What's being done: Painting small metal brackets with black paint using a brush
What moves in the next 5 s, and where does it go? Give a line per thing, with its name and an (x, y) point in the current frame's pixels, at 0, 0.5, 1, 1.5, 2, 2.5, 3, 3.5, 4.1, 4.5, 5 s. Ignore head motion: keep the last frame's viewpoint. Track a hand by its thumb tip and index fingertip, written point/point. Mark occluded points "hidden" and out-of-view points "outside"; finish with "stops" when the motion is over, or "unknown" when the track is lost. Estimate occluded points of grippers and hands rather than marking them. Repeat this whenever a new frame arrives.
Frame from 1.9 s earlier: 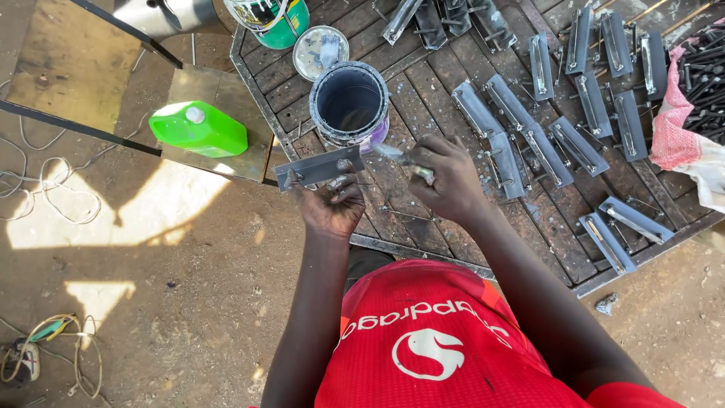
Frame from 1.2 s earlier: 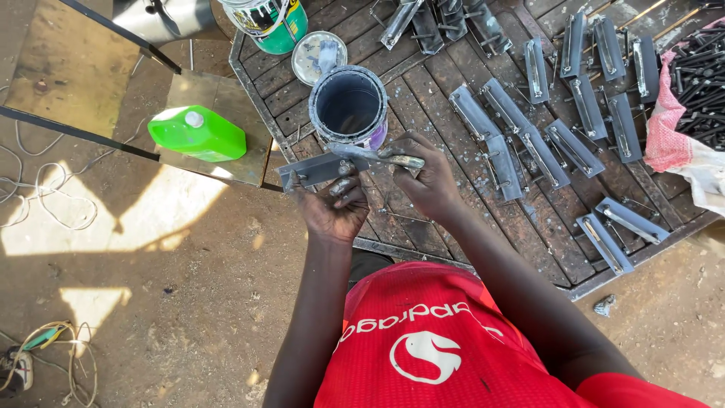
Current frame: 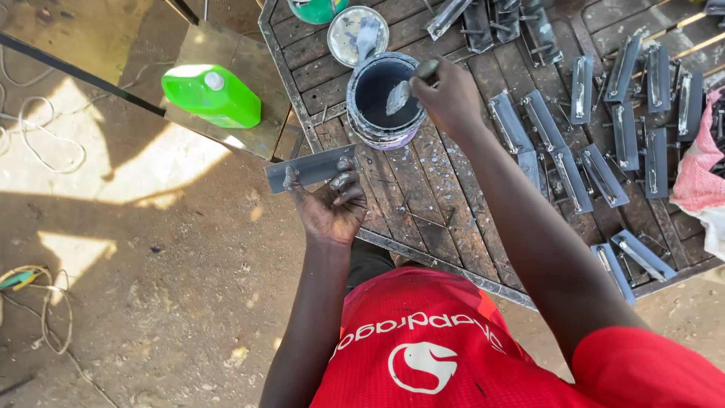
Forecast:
paintbrush with gray-coated bristles: (410, 86) (387, 86) (410, 81) (430, 100) (437, 115) (441, 135) (453, 135) (413, 142) (442, 140) (441, 134) (432, 117)
gray metal bracket with two bolts: (312, 169) (299, 152) (310, 147) (319, 147) (334, 154) (356, 158) (353, 163) (347, 160) (339, 159) (339, 157) (353, 156)
left hand: (290, 166)/(338, 164) (281, 155)/(327, 152) (291, 146)/(334, 143) (295, 145)/(341, 144) (302, 152)/(353, 150) (322, 155)/(369, 147) (317, 162)/(371, 158) (324, 162)/(377, 168) (305, 165)/(361, 167) (299, 165)/(356, 165) (343, 163)/(387, 175)
right hand: (412, 81)/(414, 84) (384, 82)/(398, 84) (409, 77)/(414, 75) (435, 99)/(441, 99) (461, 132)/(458, 120) (462, 156)/(458, 140) (474, 151)/(467, 139) (436, 159)/(429, 145) (469, 157)/(460, 139) (465, 153)/(458, 136) (462, 119)/(457, 111)

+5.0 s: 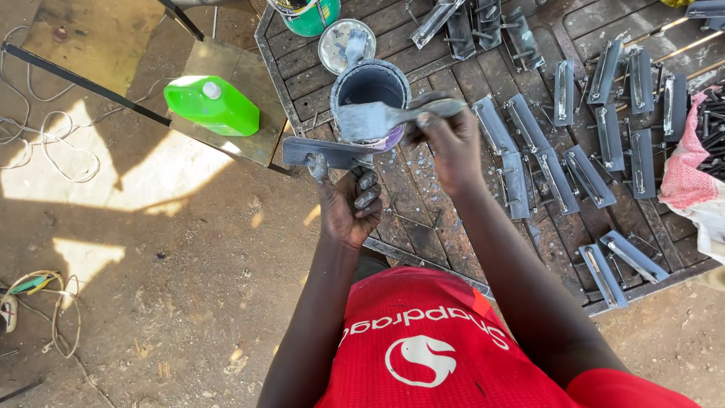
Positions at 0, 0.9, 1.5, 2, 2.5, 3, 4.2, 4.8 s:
paintbrush with gray-coated bristles: (397, 116) (427, 133) (390, 82) stops
gray metal bracket with two bolts: (327, 154) (306, 158) (315, 178) (321, 181) (341, 185) (350, 189) (355, 187) (366, 188)
thin metal rod with prongs: (412, 221) (412, 221) (412, 221) (412, 221) (404, 198) (405, 166) (382, 187) (368, 186)
left hand: (317, 161)/(361, 173) (300, 160)/(347, 170) (328, 180)/(352, 202) (343, 191)/(349, 213) (350, 202)/(363, 215) (334, 204)/(371, 219) (338, 205)/(376, 219) (351, 205)/(383, 219)
right hand: (423, 116)/(419, 109) (444, 137)/(441, 128) (399, 104)/(389, 89) (404, 209)/(409, 202) (411, 202)/(410, 200) (409, 163)/(404, 156) (386, 181)/(381, 180) (371, 193)/(378, 165)

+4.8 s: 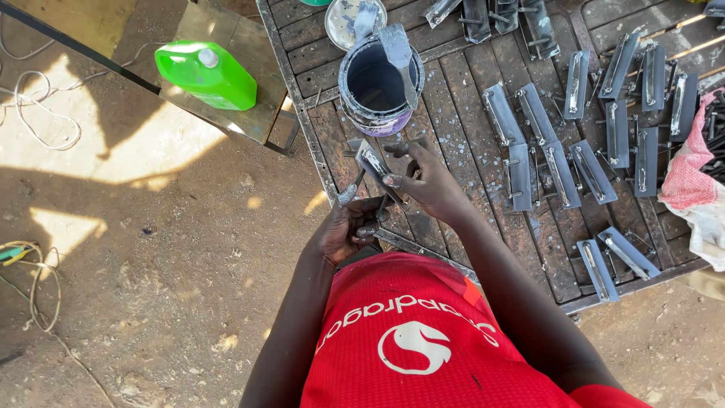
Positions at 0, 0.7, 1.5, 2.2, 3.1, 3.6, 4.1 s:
gray metal bracket with two bolts: (377, 171) (441, 189) (548, 238) hidden hidden (549, 239) (549, 239)
thin metal rod with prongs: (379, 169) (440, 185) (547, 236) hidden hidden (552, 239) (552, 239)
metal bracket with whitish patches: (476, 18) (476, 18) (476, 18) (476, 18) (498, 31) (425, 178) (400, 184)
thin metal rod with prongs: hidden hidden hidden hidden (499, 36) (427, 179) (399, 182)
left hand: (357, 188)/(388, 204) (399, 178)/(423, 218) (392, 184)/(398, 200) (405, 185)/(411, 197) (412, 165)/(406, 171) (421, 152)/(419, 166) (399, 170)/(395, 172)
right hand: (381, 177)/(389, 147) (430, 203)/(439, 179) (533, 243)/(552, 238) (479, 98)/(482, 86) (498, 60)/(495, 48) (452, 202)/(453, 191) (405, 189)/(414, 181)

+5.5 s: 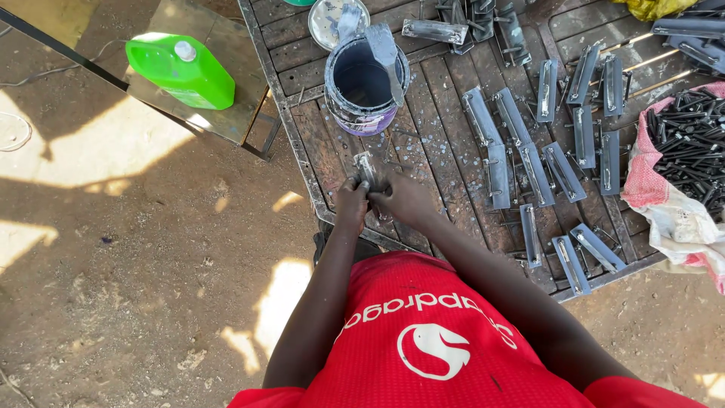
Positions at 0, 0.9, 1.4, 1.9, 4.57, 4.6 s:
paintbrush with gray-coated bristles: (387, 59) (387, 59) (387, 59) (387, 59) (560, 132) (562, 134)
metal bracket with whitish patches: (367, 176) (373, 186) (405, 168) (377, 164) (449, 169) (449, 170)
thin metal rod with prongs: (368, 173) (388, 146) (409, 152) stops
left hand: (365, 181)/(362, 174) (365, 177)/(364, 175) (375, 175)/(383, 182) (347, 185)/(351, 181) (408, 157)/(410, 166) (409, 158)/(411, 167)
right hand: (370, 201)/(382, 192) (405, 168)/(406, 159) (423, 152)/(424, 153) (412, 145)/(415, 147) (609, 131)/(592, 152) (609, 131)/(592, 152)

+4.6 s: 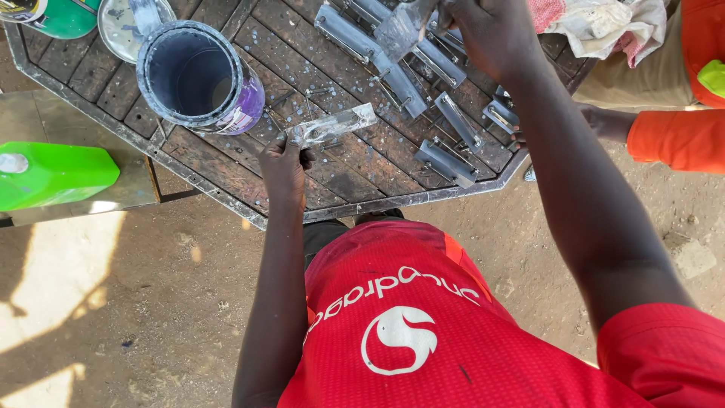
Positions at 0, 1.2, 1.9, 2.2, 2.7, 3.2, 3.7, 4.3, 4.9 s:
paintbrush with gray-coated bristles: (412, 20) (483, 161) (483, 167) (463, 150) (275, 70) (153, 71) (145, 59) (197, 66) (226, 30)
metal bracket with whitish patches: (333, 126) (325, 129) (319, 137) (308, 140) (211, 172) (95, 163) (82, 121) (123, 80) (148, 90)
left hand: (294, 134)/(303, 141) (293, 138)/(297, 140) (288, 144)/(292, 144) (282, 158)/(283, 154) (182, 199)/(194, 196) (65, 194)/(75, 191) (53, 148)/(64, 150) (87, 104)/(101, 107) (113, 123)/(128, 118)
right hand: outside/(449, 23) (480, 156)/(487, 155) (486, 160)/(492, 163) (471, 145)/(474, 147) (292, 61)/(290, 64) (160, 71)/(169, 63) (159, 59)/(172, 52) (224, 57)/(229, 61) (267, 4)/(272, 22)

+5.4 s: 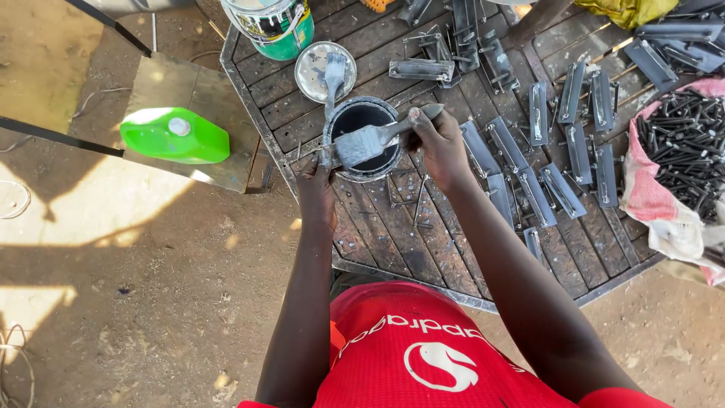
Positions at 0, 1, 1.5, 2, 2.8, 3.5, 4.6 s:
paintbrush with gray-coated bristles: (385, 135) (429, 121) (361, 125) (356, 139) (346, 166) (407, 138) (360, 133)
metal bracket with whitish patches: (340, 153) (336, 142) (313, 132) (300, 120) (320, 119) (325, 124) (333, 142)
left hand: (328, 155)/(334, 156) (297, 153)/(304, 154) (269, 149)/(276, 149) (258, 133)/(268, 131) (279, 129)/(290, 130) (286, 133)/(296, 136) (304, 139)/(314, 145)
right hand: (412, 110)/(407, 121) (450, 114)/(445, 120) (358, 139)/(359, 130) (350, 139)/(352, 133) (350, 174)/(353, 163) (433, 139)/(426, 140) (388, 131)/(381, 130)

